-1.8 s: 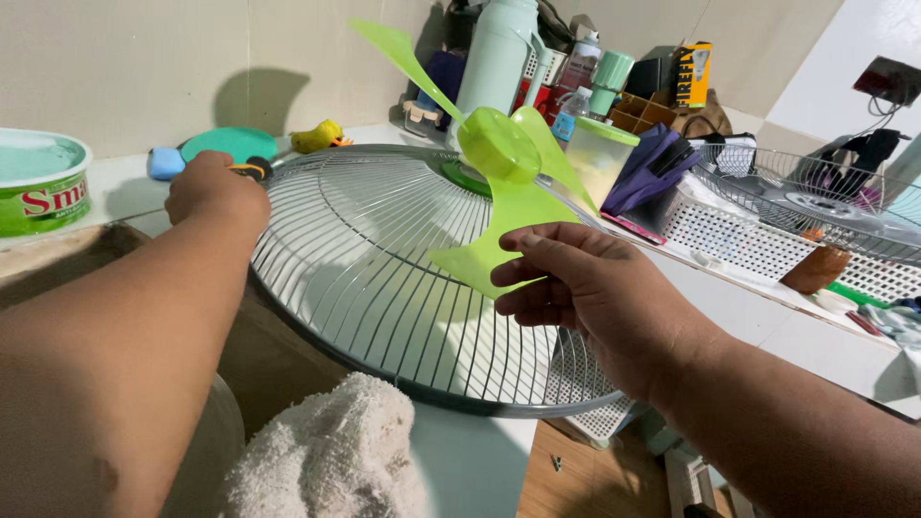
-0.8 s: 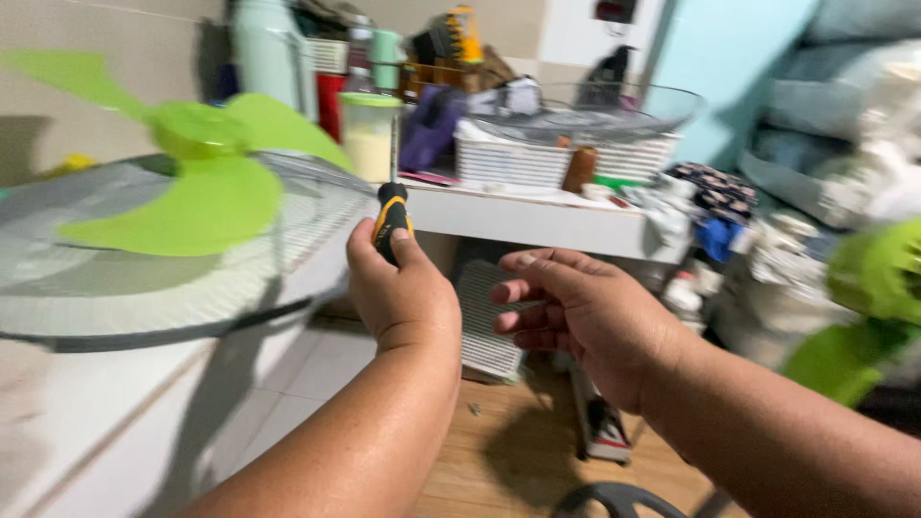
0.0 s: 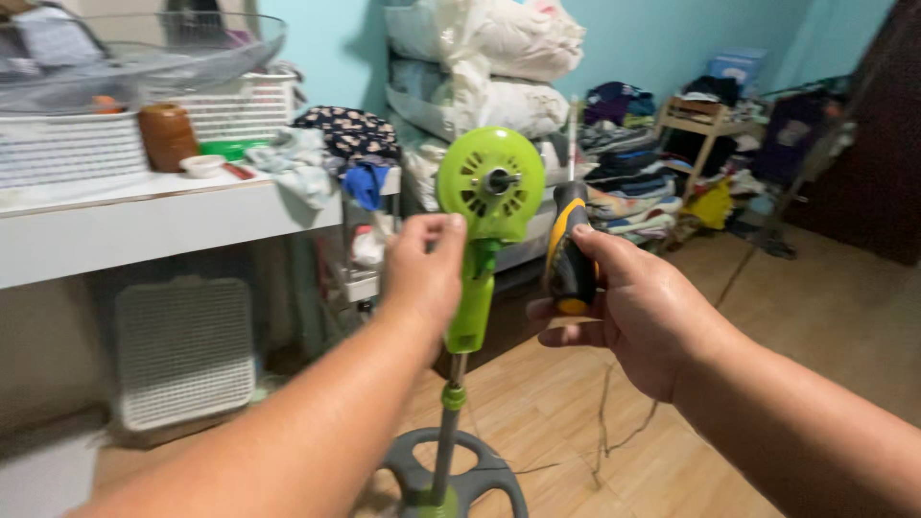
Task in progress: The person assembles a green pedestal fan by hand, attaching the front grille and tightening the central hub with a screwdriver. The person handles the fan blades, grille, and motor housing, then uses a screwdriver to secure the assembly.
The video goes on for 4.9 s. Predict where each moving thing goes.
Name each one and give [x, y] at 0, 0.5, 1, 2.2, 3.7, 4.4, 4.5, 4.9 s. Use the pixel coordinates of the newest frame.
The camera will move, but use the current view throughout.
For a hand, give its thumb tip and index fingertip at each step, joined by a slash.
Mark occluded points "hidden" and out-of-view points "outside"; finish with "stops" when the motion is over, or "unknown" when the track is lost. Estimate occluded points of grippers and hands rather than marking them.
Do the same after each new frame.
black and yellow screwdriver: [571, 223] [586, 213] [610, 203] [620, 214] [627, 214] [619, 201] [613, 203] [615, 195]
green pedestal fan body: [481, 259] [482, 251] [482, 241] [460, 244] stops
left hand: [460, 219]/[448, 225] [502, 212]/[480, 165] [510, 192]/[475, 149] [474, 204]/[447, 125] [480, 208]/[441, 127] stops
right hand: [585, 230]/[552, 262] [600, 223]/[591, 226] [620, 207]/[617, 203] [641, 230]/[635, 210] [647, 230]/[642, 210] [636, 208]/[631, 197] [632, 217]/[629, 202] [631, 209]/[631, 198]

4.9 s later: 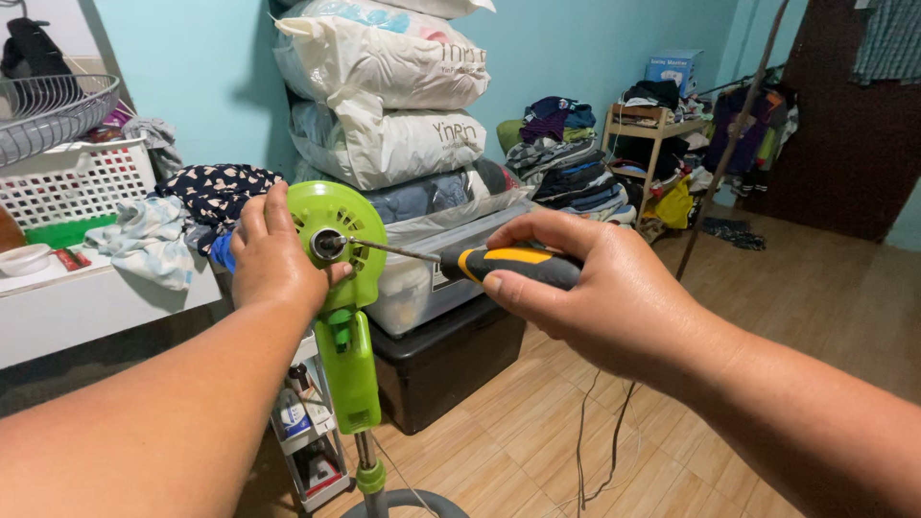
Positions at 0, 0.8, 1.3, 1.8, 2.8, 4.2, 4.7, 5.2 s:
black and yellow screwdriver: [472, 263] [477, 247] [446, 228] [453, 213] [464, 220] [490, 230] [477, 237] [471, 230]
right hand: [490, 285]/[499, 263] [492, 232]/[494, 229] [452, 190]/[465, 199] [467, 231]/[480, 174] [491, 224]/[523, 201] [512, 208]/[552, 220] [506, 257]/[509, 207] [503, 254]/[503, 201]

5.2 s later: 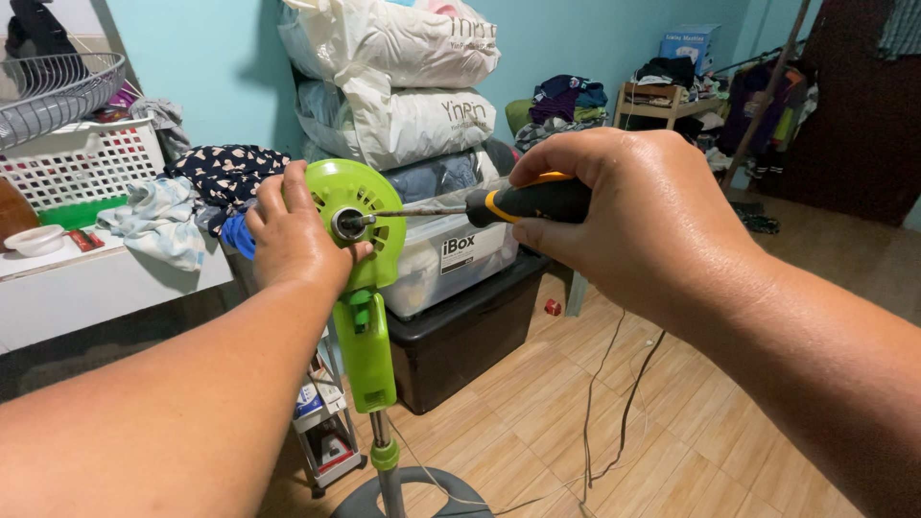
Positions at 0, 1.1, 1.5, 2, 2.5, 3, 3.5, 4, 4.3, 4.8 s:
black and yellow screwdriver: [491, 206] [494, 214] [494, 211] [493, 244] [496, 221] [489, 219] [487, 201] [485, 176] [504, 181] [499, 180]
left hand: [368, 253]/[300, 165] [368, 253]/[300, 164] [369, 253]/[299, 163] [367, 253]/[299, 165] [367, 255]/[300, 165] [366, 253]/[298, 165] [367, 253]/[289, 166] [353, 254]/[298, 161] stops
right hand: [524, 232]/[525, 177] [530, 243]/[526, 184] [530, 240]/[526, 180] [530, 276]/[528, 241] [531, 247]/[530, 198] [524, 248]/[523, 200] [536, 229]/[528, 181] [503, 192]/[512, 137] [538, 172]/[550, 160] [515, 171]/[546, 156]

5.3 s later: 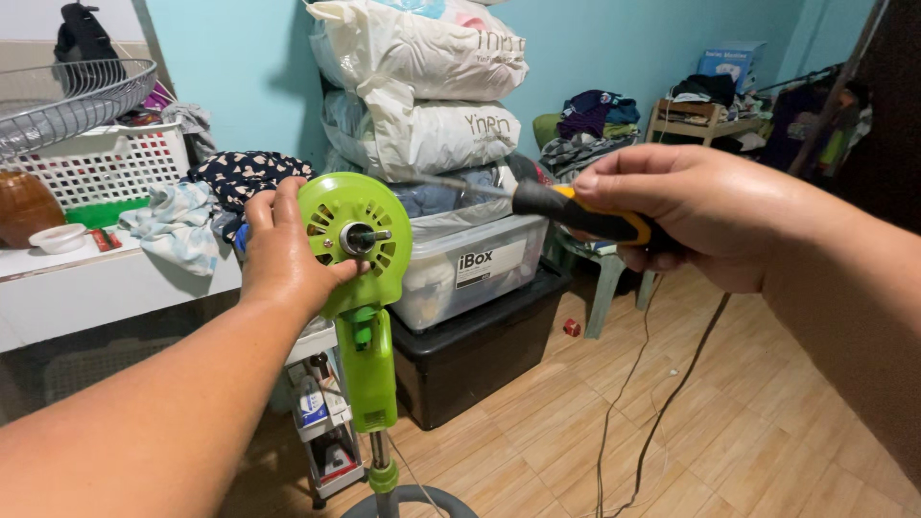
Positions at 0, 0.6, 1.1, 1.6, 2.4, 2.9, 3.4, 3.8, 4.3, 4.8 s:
black and yellow screwdriver: [554, 203] [459, 246] [439, 255] [426, 256] [432, 250] [413, 243] [397, 232] [392, 238] [404, 226] [389, 223]
right hand: [581, 180]/[579, 202] [495, 282]/[487, 237] [478, 288]/[463, 236] [470, 292]/[454, 240] [481, 284]/[462, 239] [460, 274]/[436, 225] [441, 251]/[418, 208] [434, 261]/[415, 219] [446, 245]/[443, 197] [412, 220]/[437, 183]

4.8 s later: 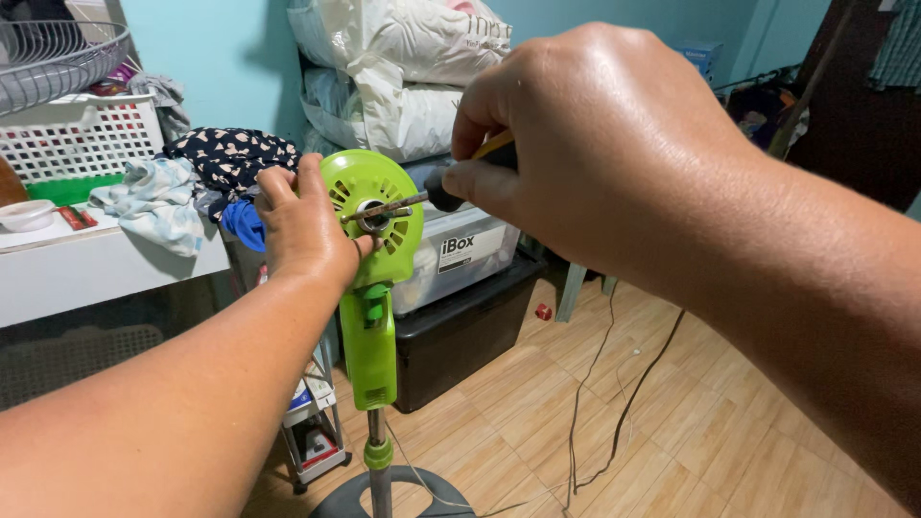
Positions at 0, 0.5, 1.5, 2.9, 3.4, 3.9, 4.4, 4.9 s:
black and yellow screwdriver: [446, 189] [465, 197] [584, 225] [535, 248] [531, 242] [528, 242] [525, 239] [524, 228]
right hand: [472, 186]/[494, 151] [485, 189]/[516, 160] [618, 260]/[628, 224] [537, 254]/[562, 244] [537, 250]/[560, 226] [546, 251]/[568, 225] [536, 248]/[556, 216] [545, 247]/[569, 230]

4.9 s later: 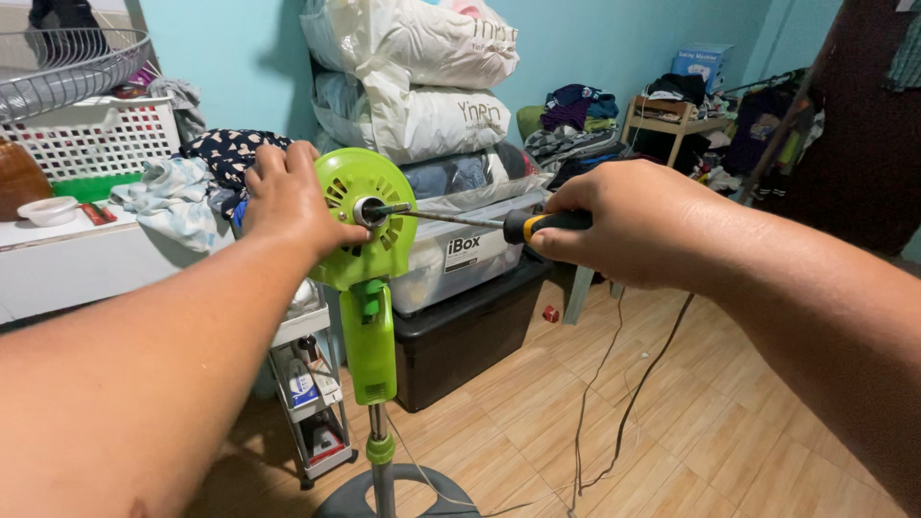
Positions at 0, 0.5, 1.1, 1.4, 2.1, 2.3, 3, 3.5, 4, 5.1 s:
black and yellow screwdriver: [522, 226] [519, 226] [548, 222] [531, 204] [524, 195] [535, 196] [581, 230] [586, 252] [575, 253] [577, 230]
green pedestal fan body: [367, 295] [363, 300] [374, 307] [373, 304] [362, 298] [364, 297] [383, 302] [385, 296] stops
left hand: [362, 240]/[308, 159] [356, 244]/[317, 151] [358, 250]/[318, 156] [357, 247]/[319, 155] [354, 244]/[311, 147] [355, 243]/[314, 147] [368, 252]/[304, 152] [388, 249]/[337, 151] stops
right hand: [542, 243]/[566, 227] [527, 213]/[558, 230] [545, 210]/[570, 232] [542, 208]/[564, 214] [559, 220]/[563, 182] [545, 223]/[557, 185] [585, 204]/[575, 229] [592, 233]/[577, 256] [587, 233]/[538, 229] [614, 240]/[540, 207]

